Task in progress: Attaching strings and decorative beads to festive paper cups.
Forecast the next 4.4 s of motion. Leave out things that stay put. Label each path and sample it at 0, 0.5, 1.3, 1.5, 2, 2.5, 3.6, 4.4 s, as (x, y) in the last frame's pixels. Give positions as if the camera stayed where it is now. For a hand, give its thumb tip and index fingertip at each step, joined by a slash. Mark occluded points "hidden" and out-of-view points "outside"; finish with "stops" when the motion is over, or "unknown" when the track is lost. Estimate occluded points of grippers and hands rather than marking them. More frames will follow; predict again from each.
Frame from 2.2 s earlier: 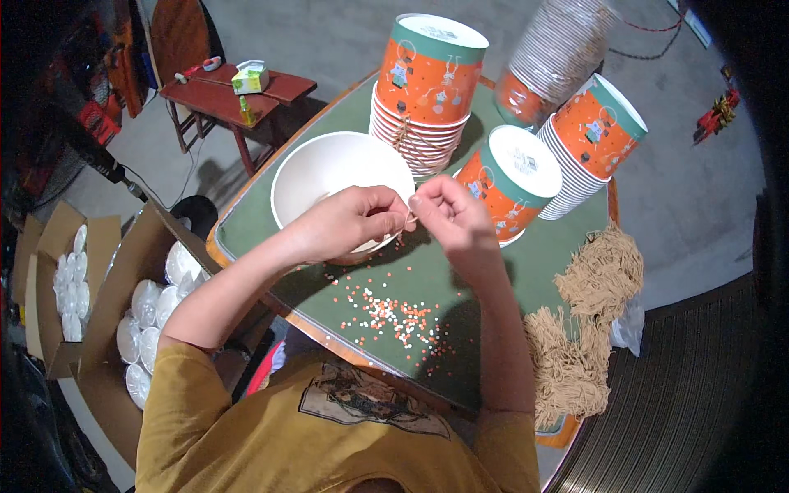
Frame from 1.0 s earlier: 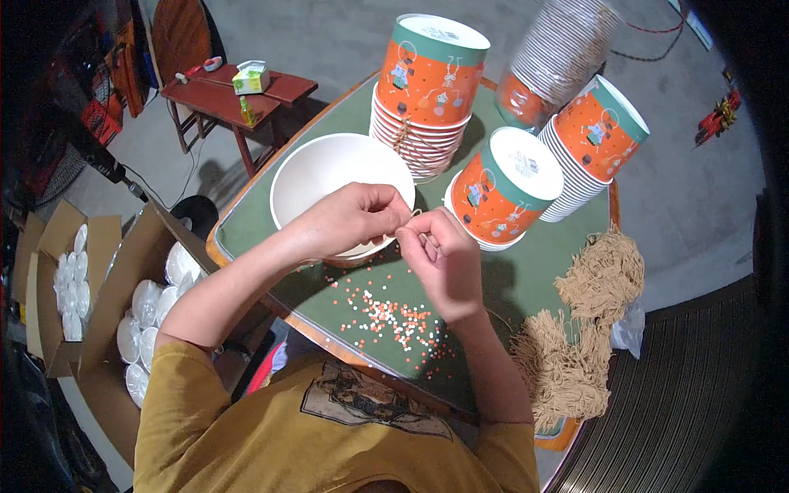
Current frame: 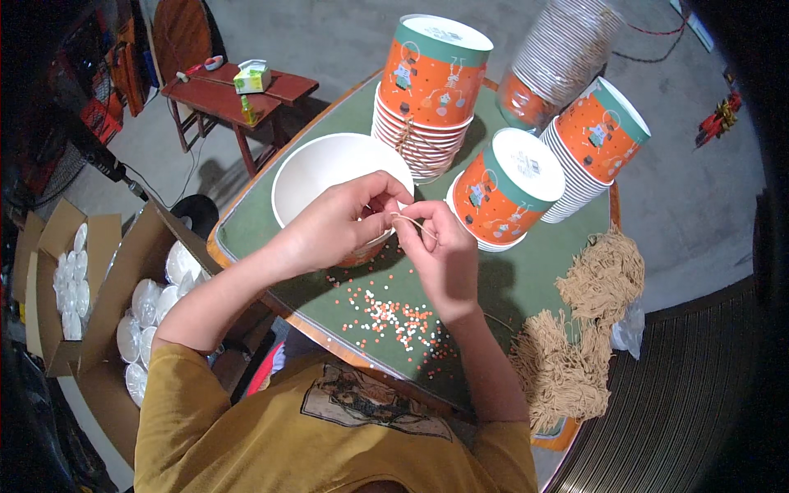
tan twine string: (409, 221) (411, 220) (407, 221) (407, 222) (403, 224) (401, 221) (403, 228) (393, 240)
left hand: (395, 220)/(403, 206) (387, 227)/(413, 200) (388, 226)/(387, 215) (386, 222)/(390, 211) (388, 220)/(385, 215) (400, 224)/(392, 206) (403, 226)/(397, 212) (383, 227)/(386, 215)
right hand: (402, 223)/(411, 217) (398, 223)/(410, 222) (400, 227)/(408, 225) (401, 228)/(411, 226) (400, 231)/(411, 229) (405, 223)/(410, 222) (406, 233)/(414, 228) (389, 250)/(398, 252)

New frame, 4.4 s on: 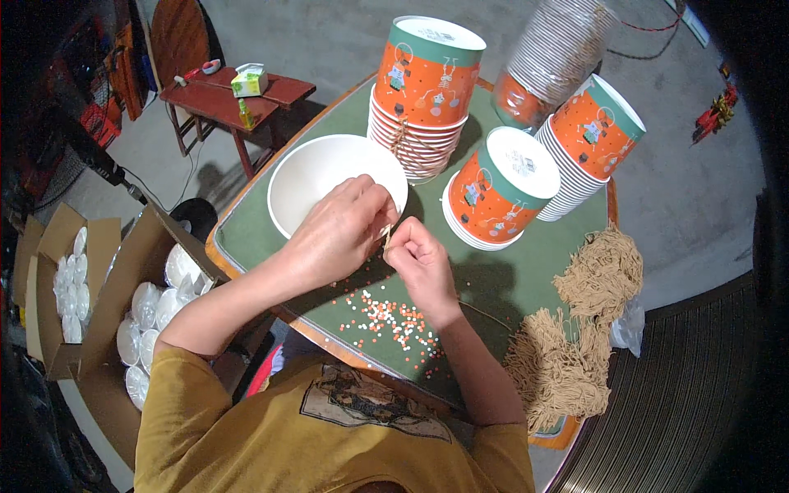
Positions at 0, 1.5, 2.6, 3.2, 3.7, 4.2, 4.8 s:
orange paper cup: (334, 187) (336, 188) (397, 214) (405, 210) (405, 210) (400, 202) (385, 217)
tan twine string: (387, 239) (327, 296) (454, 255) (482, 254) (444, 244) (472, 225) (421, 189)
left hand: (377, 226)/(380, 214) (320, 238)/(334, 247) (344, 212)/(333, 221) (438, 311)/(431, 311) (428, 300)/(415, 305) (396, 249)/(411, 233) (381, 202)/(390, 187)
right hand: (384, 249)/(392, 251) (331, 329)/(328, 331) (546, 227)/(533, 219) (503, 238)/(494, 222) (431, 310)/(428, 292) (517, 247)/(520, 248) (412, 245)/(424, 233)

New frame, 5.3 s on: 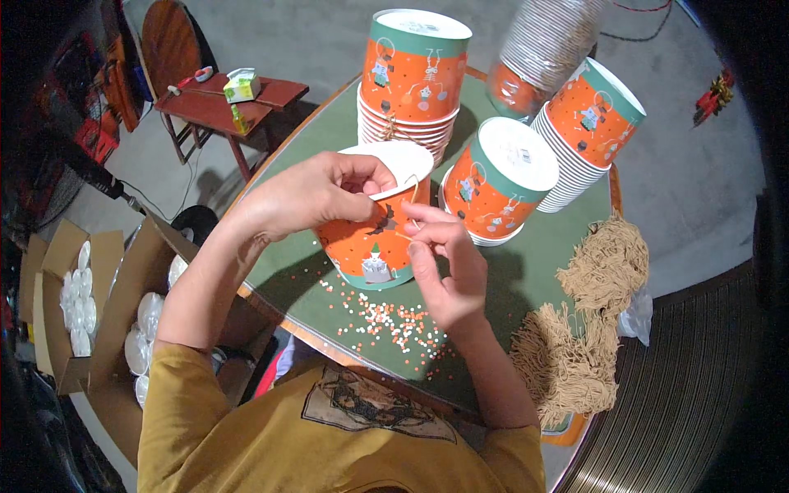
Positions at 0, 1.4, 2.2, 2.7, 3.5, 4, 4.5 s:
tan twine string: (414, 187) (438, 200) (436, 245) (442, 247) (459, 258) stops
left hand: (372, 218)/(388, 201) (396, 261)/(426, 225) (421, 239)/(418, 232) (445, 261)/(445, 242) (460, 265)/(456, 272) (457, 253)/(453, 264) (458, 256)/(455, 263)
right hand: (410, 247)/(420, 237) (429, 247)/(443, 239) (457, 257)/(465, 250) (448, 247)/(446, 250) (475, 232)/(470, 225) (465, 272)/(474, 264) (460, 271)/(475, 267)

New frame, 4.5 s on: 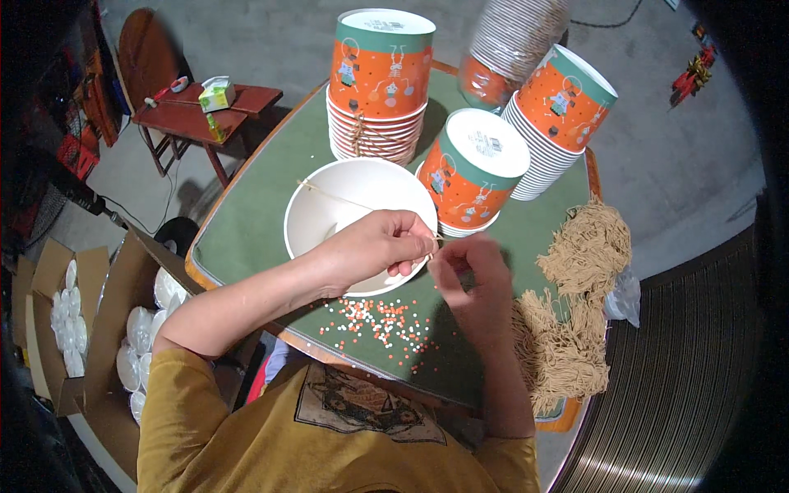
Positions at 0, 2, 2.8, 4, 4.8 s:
tan twine string: (435, 244) (425, 251) (428, 250) (431, 254) (421, 267)
left hand: (431, 247)/(429, 254) (409, 254)/(409, 244) (423, 259)/(426, 230) (426, 265)/(437, 235) (408, 264)/(411, 246)
right hand: (435, 262)/(449, 257) (423, 260)/(436, 260) (434, 255)/(441, 251) (438, 263)/(442, 260) (422, 292)/(429, 292)

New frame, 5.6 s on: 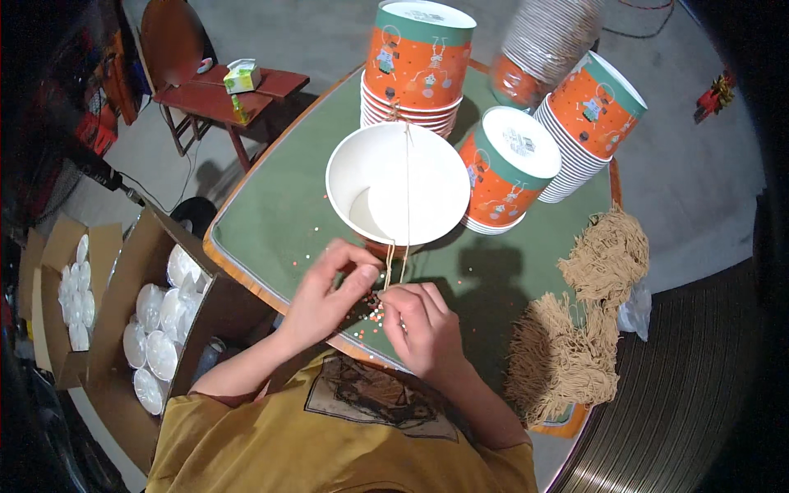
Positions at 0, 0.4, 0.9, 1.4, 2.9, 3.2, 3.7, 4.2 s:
orange paper cup: (397, 187) (397, 190) (414, 189) (415, 189) (424, 49) (418, 52) stops
orange paper cup: (509, 165) (509, 165) (509, 165) (509, 165) (509, 165) (492, 164) (505, 168) (516, 167)
short stack of orange paper cups: (498, 197) (498, 197) (498, 197) (498, 197) (498, 197) (498, 197) (483, 195) (483, 191)
tan twine string: (406, 246) (398, 258) (409, 251) (453, 186) (393, 107) stops
left hand: (368, 268)/(367, 268) (376, 255)/(386, 260) (372, 235)/(378, 244) (333, 197)/(340, 182) (394, 53)/(373, 17) (375, 117)/(369, 102) (454, 201)/(441, 169) (453, 193)/(449, 169)
right hand: (390, 308)/(389, 292) (380, 322)/(372, 308) (374, 324)/(372, 309) (449, 231)/(456, 214) (467, 59)/(472, 55) (486, 137)/(500, 127) (525, 155)/(537, 157) (543, 157)/(554, 163)

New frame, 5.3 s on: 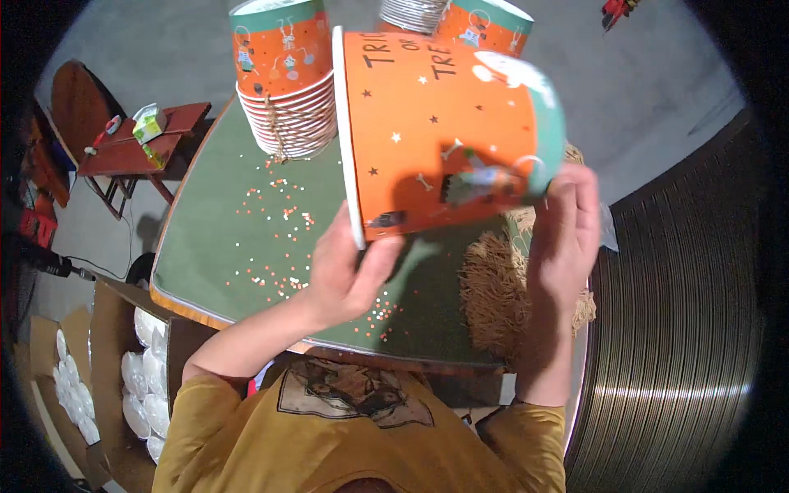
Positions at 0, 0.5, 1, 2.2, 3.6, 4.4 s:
orange paper cup: (441, 133) (298, 193) (288, 193) (290, 191) stops
tan twine string: hidden hidden (423, 253) (434, 290) (430, 281) (350, 238)
left hand: (386, 246)/(383, 212) (323, 254)/(329, 232) (327, 250)/(335, 220) (328, 275)/(325, 258) (329, 251)/(330, 231) (334, 217)/(327, 216)
right hand: (554, 179)/(545, 180) (521, 240)/(521, 234) (382, 235)/(383, 221) (343, 273)/(345, 270) (351, 243)/(355, 243) (353, 240)/(358, 237)

